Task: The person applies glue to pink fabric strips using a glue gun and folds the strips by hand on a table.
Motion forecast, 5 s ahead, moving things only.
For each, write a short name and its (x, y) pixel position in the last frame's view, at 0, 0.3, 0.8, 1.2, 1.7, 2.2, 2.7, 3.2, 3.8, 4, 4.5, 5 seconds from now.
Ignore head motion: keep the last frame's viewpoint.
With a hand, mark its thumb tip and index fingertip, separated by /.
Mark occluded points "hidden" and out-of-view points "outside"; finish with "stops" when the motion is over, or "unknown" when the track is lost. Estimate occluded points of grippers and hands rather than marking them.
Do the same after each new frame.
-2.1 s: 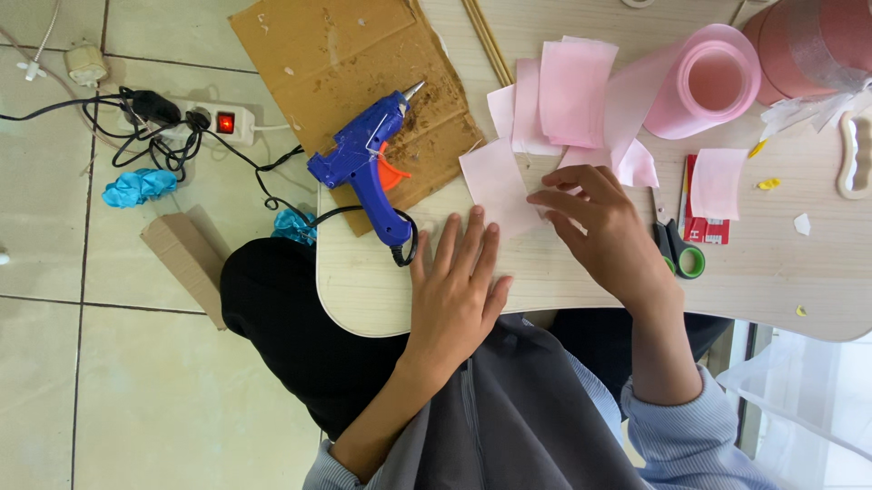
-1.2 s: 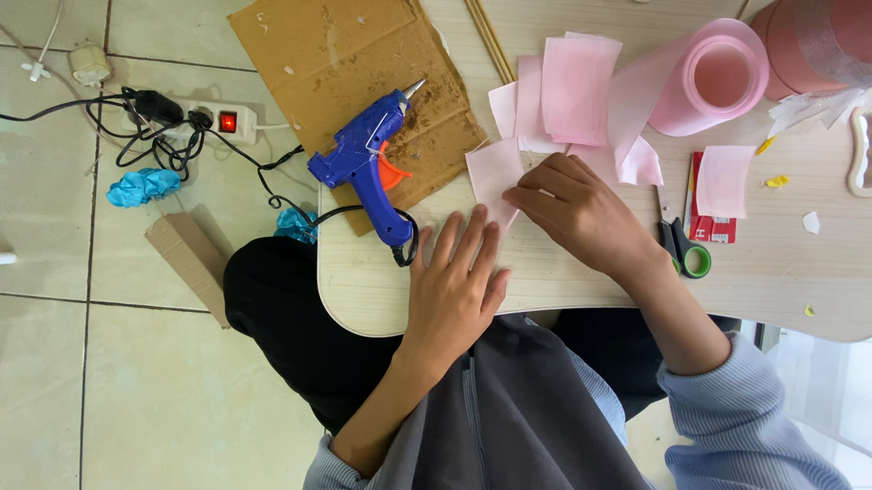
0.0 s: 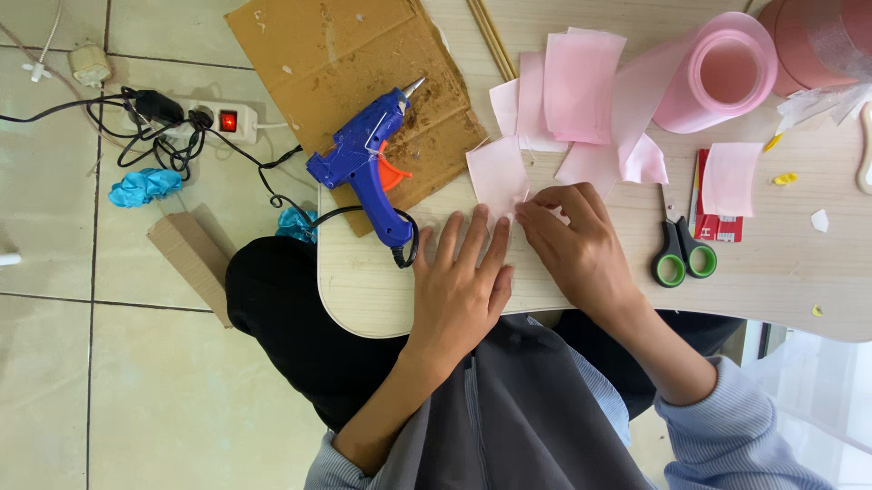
blue hot glue gun: (361, 146) (361, 146) (361, 146) (361, 146) (361, 146) (361, 146) (361, 146) (361, 146) (362, 136) (471, 151) (575, 243) (562, 241)
pink fabric strip: (499, 177) (499, 175) (500, 175) (499, 175) (500, 176) (500, 176) (499, 179) (489, 161) (497, 181) (519, 182) (500, 173) (499, 170)
left hand: (510, 264)/(508, 222) (511, 263)/(506, 214) (510, 262)/(505, 207) (511, 264)/(504, 205) (512, 263)/(501, 204) (511, 262)/(507, 209) (507, 259)/(498, 228) (494, 268)/(498, 255) (501, 268)/(495, 267) (501, 267)/(493, 272) (506, 271)/(505, 234) (506, 273)/(505, 235)
right hand: (522, 212)/(522, 211) (522, 217)/(521, 210) (519, 217)/(523, 199) (519, 220)/(524, 200) (515, 221)/(528, 201) (518, 211)/(529, 201) (510, 209)/(530, 200) (428, 192)/(464, 161) (375, 209)/(407, 170) (438, 213)/(436, 203) (561, 281)/(539, 295) (552, 279)/(536, 307)

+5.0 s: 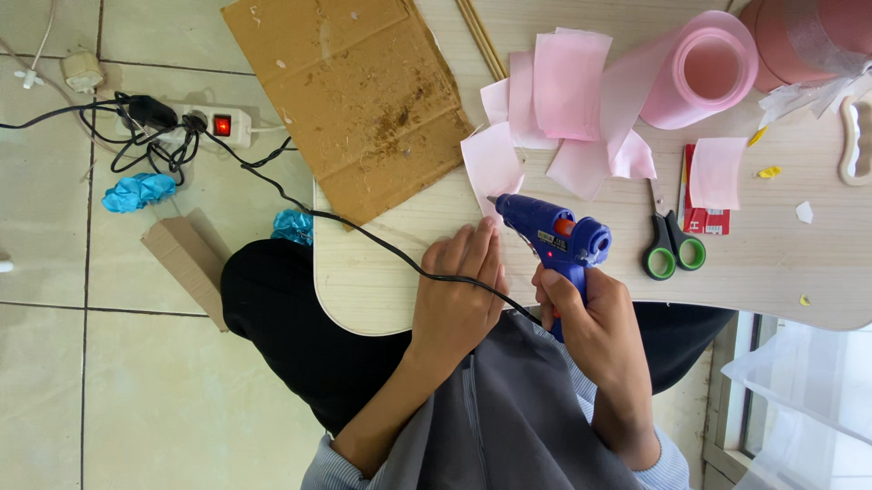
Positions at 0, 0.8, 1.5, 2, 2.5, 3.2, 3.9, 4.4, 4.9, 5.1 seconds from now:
blue hot glue gun: (555, 235) (561, 234) (552, 237) (571, 229) (563, 234) (553, 236) (346, 117) (351, 124) stops
left hand: (501, 269)/(500, 231) (502, 267)/(501, 232) (500, 268)/(501, 231) (501, 268)/(500, 232) (499, 267)/(501, 230) (500, 267)/(500, 230) (492, 270)/(486, 269) (498, 263)/(499, 235) (482, 240)/(492, 216) (486, 232)/(492, 216)
right hand: (546, 273)/(531, 301) (550, 267)/(539, 302) (543, 274)/(536, 307) (558, 264)/(545, 301) (552, 270)/(540, 304) (544, 275)/(534, 307) (356, 174)/(394, 138) (531, 209)/(517, 204) (517, 204)/(513, 202) (515, 209)/(513, 204)

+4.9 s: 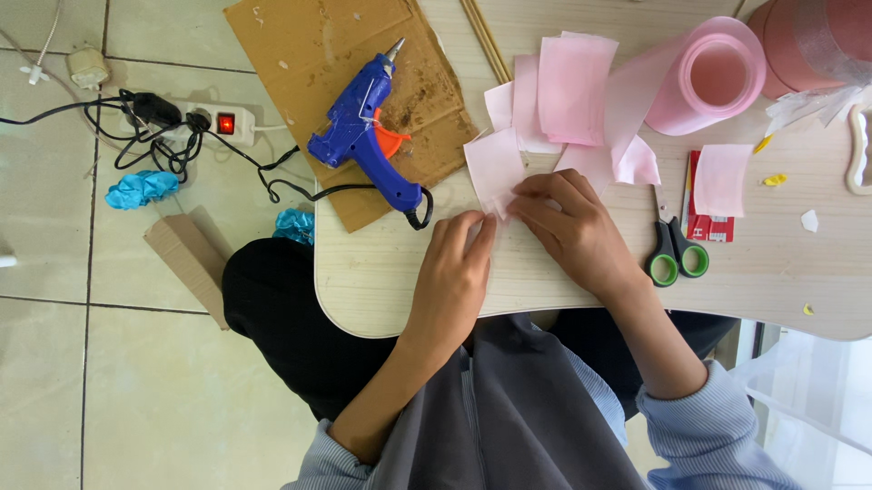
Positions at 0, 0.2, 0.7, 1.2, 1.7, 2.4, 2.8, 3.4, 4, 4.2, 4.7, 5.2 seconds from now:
left hand: (483, 243)/(493, 219) (486, 236)/(493, 219) (505, 241)/(494, 223) (502, 233)/(500, 225) (500, 219)/(495, 223) (491, 215)/(485, 228) (491, 209)/(483, 225) (493, 209)/(488, 224) (511, 239)/(511, 219) (514, 243)/(510, 217) (510, 242)/(513, 209) (507, 244)/(515, 206)
right hand: (518, 208)/(514, 206) (516, 213)/(514, 207) (520, 207)/(517, 206) (524, 211)/(521, 209) (521, 208)/(525, 205) (517, 200)/(531, 207) (518, 202)/(532, 206) (518, 215)/(515, 206) (514, 219)/(513, 202) (514, 218)/(514, 201) (520, 218)/(515, 201) (545, 214)/(532, 193)

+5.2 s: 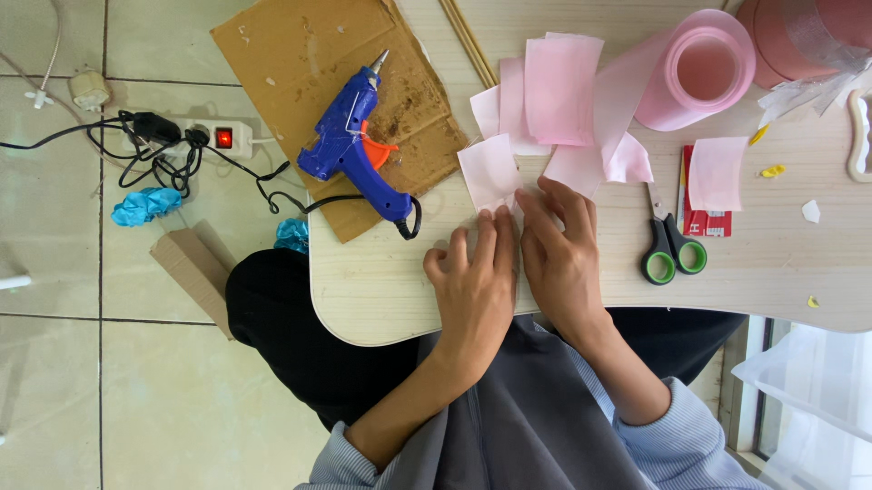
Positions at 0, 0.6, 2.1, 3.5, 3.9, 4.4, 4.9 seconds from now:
blue hot glue gun: (341, 137) (341, 137) (341, 137) (341, 137) (341, 136) (383, 106) (605, 251)
pink fabric strip: (490, 176) (491, 176) (536, 335) (499, 252) (521, 238) (501, 234) (479, 230)
left hand: (499, 249)/(504, 211) (504, 254)/(506, 205) (536, 346)/(548, 340) (487, 262)/(478, 249) (497, 274)/(483, 255) (472, 252)/(474, 236) (481, 246)/(455, 212)
right hand: (536, 218)/(521, 197) (530, 220)/(519, 198) (571, 255)/(528, 239) unknown

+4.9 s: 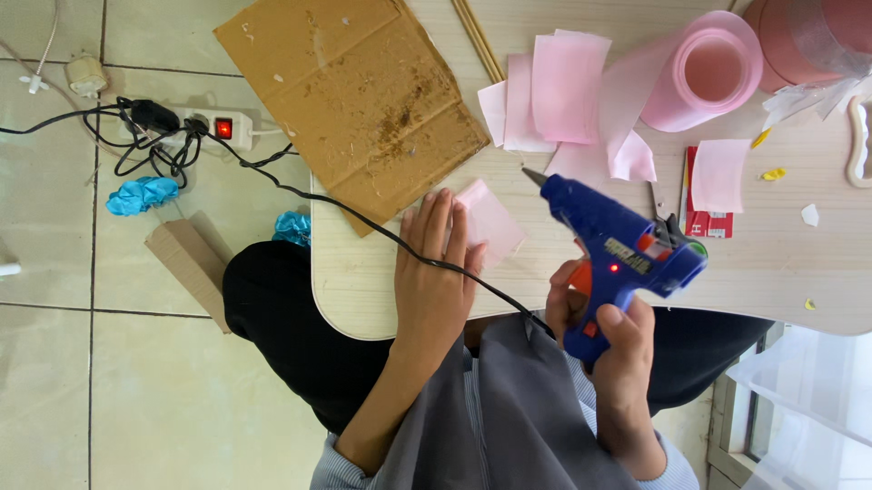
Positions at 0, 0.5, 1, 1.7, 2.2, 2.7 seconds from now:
blue hot glue gun: (613, 248) (558, 265) (548, 262) stops
pink fabric strip: (485, 225) (479, 209) stops
left hand: (487, 242)/(462, 207) (477, 236)/(459, 199) (473, 235)/(460, 195) (467, 236)/(459, 196) (455, 239)/(458, 197) (466, 235)/(458, 195)
right hand: (602, 310)/(569, 266) (557, 308)/(531, 314) (544, 302)/(528, 323) (539, 302)/(529, 333) (539, 304)/(537, 348) (542, 301)/(538, 347)

